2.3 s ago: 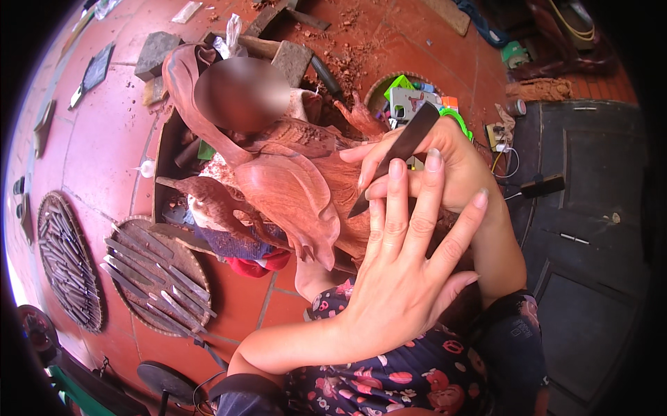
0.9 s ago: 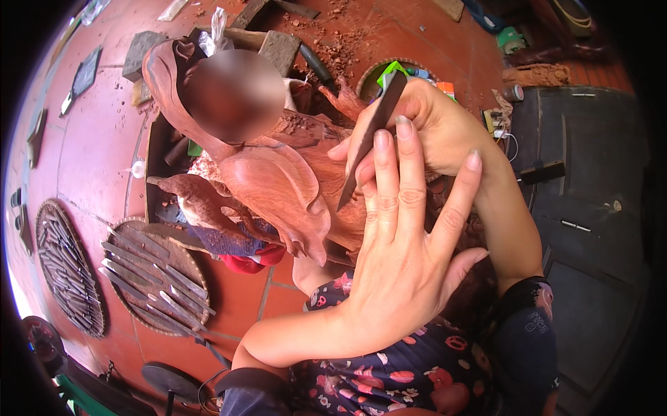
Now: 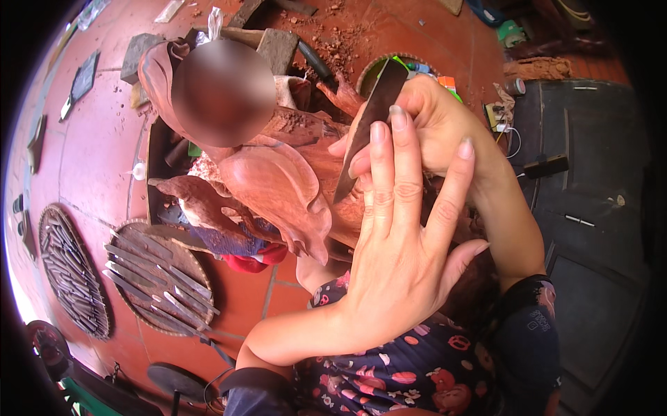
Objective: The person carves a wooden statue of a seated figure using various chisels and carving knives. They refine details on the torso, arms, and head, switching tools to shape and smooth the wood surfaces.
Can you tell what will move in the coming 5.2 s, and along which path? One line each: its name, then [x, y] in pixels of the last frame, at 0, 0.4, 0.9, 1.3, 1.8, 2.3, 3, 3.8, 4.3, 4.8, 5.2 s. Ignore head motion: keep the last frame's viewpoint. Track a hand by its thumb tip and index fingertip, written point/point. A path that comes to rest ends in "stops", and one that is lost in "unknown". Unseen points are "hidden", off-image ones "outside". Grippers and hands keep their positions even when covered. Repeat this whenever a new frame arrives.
dark flat skew-tipped carving blade: [370, 125] [377, 127] [361, 125] [368, 125] [364, 123] [369, 125] [438, 40] [381, 75] [388, 84] [393, 86] [398, 89]
left hand: [464, 247]/[468, 145] [464, 252]/[472, 154] [465, 253]/[464, 153] [465, 253]/[452, 144] [465, 257]/[434, 144] [467, 263]/[449, 151] [390, 144]/[335, 115] [346, 162]/[333, 109] [346, 170]/[335, 121] [356, 166]/[342, 120] [339, 168]/[339, 112]
right hand: [363, 155]/[379, 161] [359, 172]/[348, 164] [357, 174]/[353, 161] [355, 169]/[347, 159] [345, 174]/[346, 155] [351, 175]/[350, 159] [419, 55]/[370, 71] outside/[365, 54] [414, 20]/[375, 58] [423, 22]/[381, 58] [418, 21]/[381, 57]

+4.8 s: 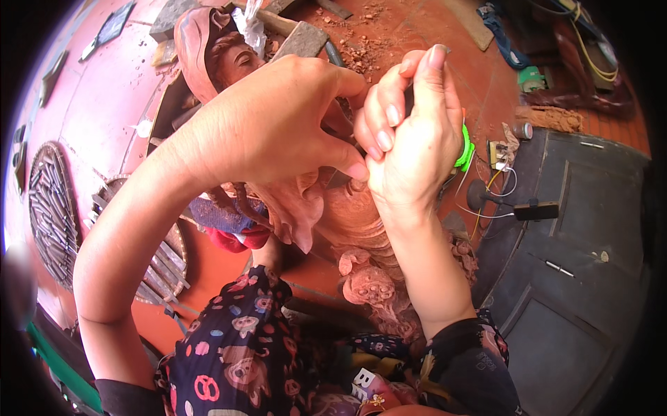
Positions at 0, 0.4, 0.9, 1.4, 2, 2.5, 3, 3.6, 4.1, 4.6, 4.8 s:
dark flat skew-tipped carving blade: [407, 101] [412, 104] [380, 93] hidden hidden [490, 111] [458, 271] [374, 264] [368, 262] [143, 226] [162, 229]
left hand: [356, 167]/[352, 123] [339, 167]/[351, 115] [346, 176]/[352, 113] [320, 167]/[329, 123] [319, 157]/[334, 109] [359, 176]/[367, 165] [273, 306]/[294, 232] [297, 315]/[327, 229] [298, 313]/[321, 236] [174, 239]/[175, 240] [179, 238]/[179, 240]
right hand: [448, 49]/[402, 73] [444, 47]/[403, 72] [401, 26]/[352, 53] [364, 24]/[334, 74] [351, 17]/[323, 59] [490, 53]/[378, 46] [390, 259]/[398, 242] [346, 216]/[345, 221] [350, 214]/[345, 216] [298, 289]/[309, 259] [322, 278]/[324, 258]

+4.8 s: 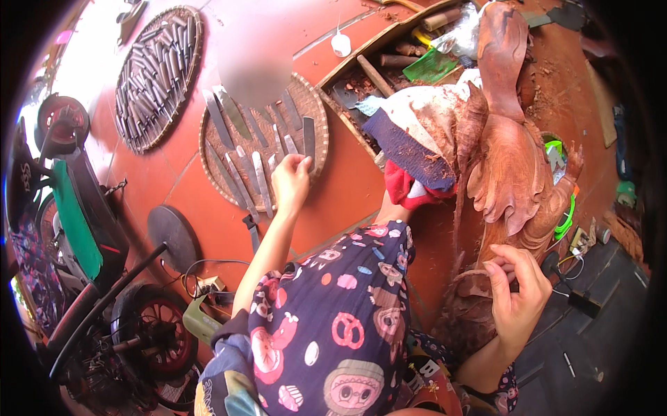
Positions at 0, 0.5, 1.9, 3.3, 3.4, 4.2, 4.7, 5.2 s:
round-tipped steel carving blade: [248, 171] [248, 171] [481, 293] [502, 278] [501, 286] [495, 291] [508, 295] [516, 278]
left hand: [307, 159]/[304, 161] [240, 175]/[234, 174] [470, 276]/[525, 234] [469, 272]/[527, 222] [467, 277]/[526, 226] [468, 274]/[526, 220] [463, 281]/[524, 228] [431, 273]/[445, 252]
right hand: [487, 261]/[498, 247] [491, 282]/[503, 270] [524, 247]/[545, 256] [530, 231]/[545, 252] [529, 235]/[544, 256] [528, 229]/[540, 249] [544, 240]/[554, 258] [548, 245]/[559, 233]

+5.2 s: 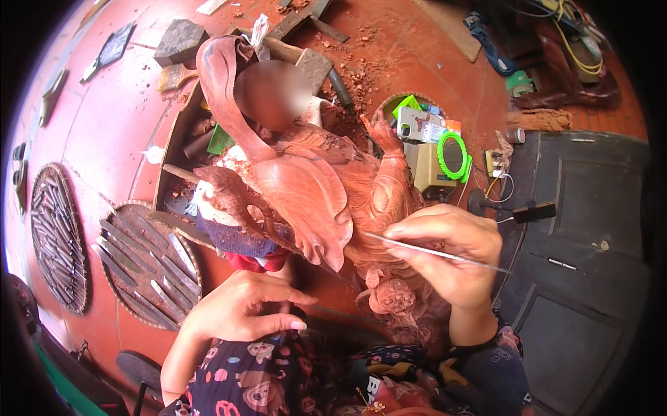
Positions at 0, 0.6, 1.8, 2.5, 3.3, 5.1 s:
round-tipped steel carving blade: [436, 253] [436, 235] [483, 156] [527, 179] [432, 203] [391, 253]
left hand: [301, 329]/[310, 301] [306, 325]/[316, 294] [241, 311]/[233, 310] [234, 224]/[224, 224] [124, 209]/[128, 199] [375, 315]/[375, 278]
right hand: [399, 246]/[401, 230] [373, 241]/[367, 232] [461, 171]/[462, 163] [511, 203]/[501, 192] [416, 205]/[383, 208] [405, 300]/[411, 276]

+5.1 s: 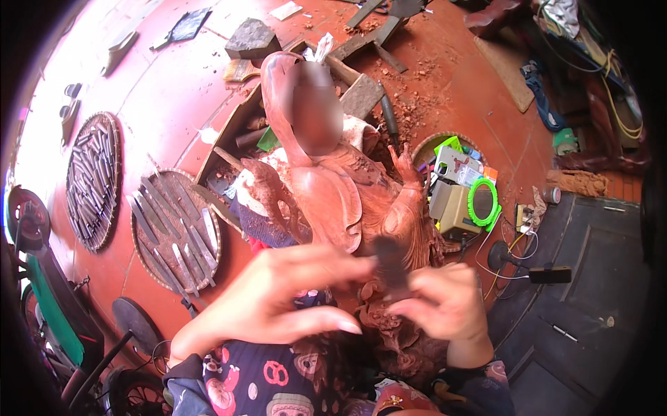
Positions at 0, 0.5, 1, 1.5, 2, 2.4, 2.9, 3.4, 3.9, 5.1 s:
round-tipped steel carving blade: [391, 268] [125, 214] [181, 254] [189, 261] stops
wide pointed tarnished carving blade: [151, 213] [151, 213] [151, 213] [151, 213] [151, 213] [151, 213] [151, 213] [151, 213] [155, 218] [458, 215]
left hand: [353, 310]/[364, 279] [128, 216]/[128, 211] [178, 260]/[171, 260] [187, 210]/[184, 213] [255, 249]/[252, 248] [254, 261]/[250, 262] [232, 231]/[215, 225] [247, 231]/[228, 225] [184, 215]/[178, 221] [423, 353]/[480, 301]
right hand: [389, 312]/[400, 292] [411, 242]/[435, 185] [406, 246]/[427, 184] [398, 254]/[432, 182] [402, 254]/[430, 190] [403, 241]/[429, 186] [413, 222]/[435, 174] [427, 214]/[443, 172] [433, 207]/[453, 165] [437, 221]/[446, 204]

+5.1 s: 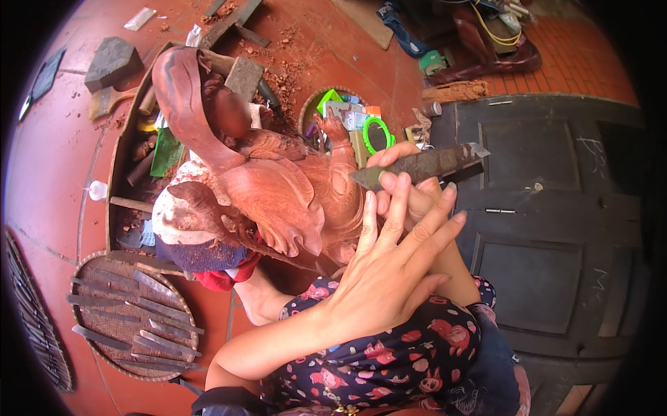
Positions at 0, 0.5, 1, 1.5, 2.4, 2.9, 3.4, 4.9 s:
wide pointed tarnished carving blade: [421, 165] [407, 174] [407, 161] [411, 163] [406, 134] [414, 125] [405, 121] [399, 107]
left hand: [433, 284]/[459, 222] [417, 269]/[427, 205] [426, 254]/[423, 180] [423, 248]/[418, 175] [422, 235]/[407, 161] [426, 236]/[411, 151] [433, 232]/[406, 144] [444, 235]/[403, 135]
right hand: [387, 176]/[385, 159] [364, 191]/[361, 183] [371, 178]/[364, 168] [375, 177]/[365, 174] [388, 156]/[369, 160] [383, 148]/[365, 153] [374, 144]/[364, 144] [371, 142]/[365, 142]

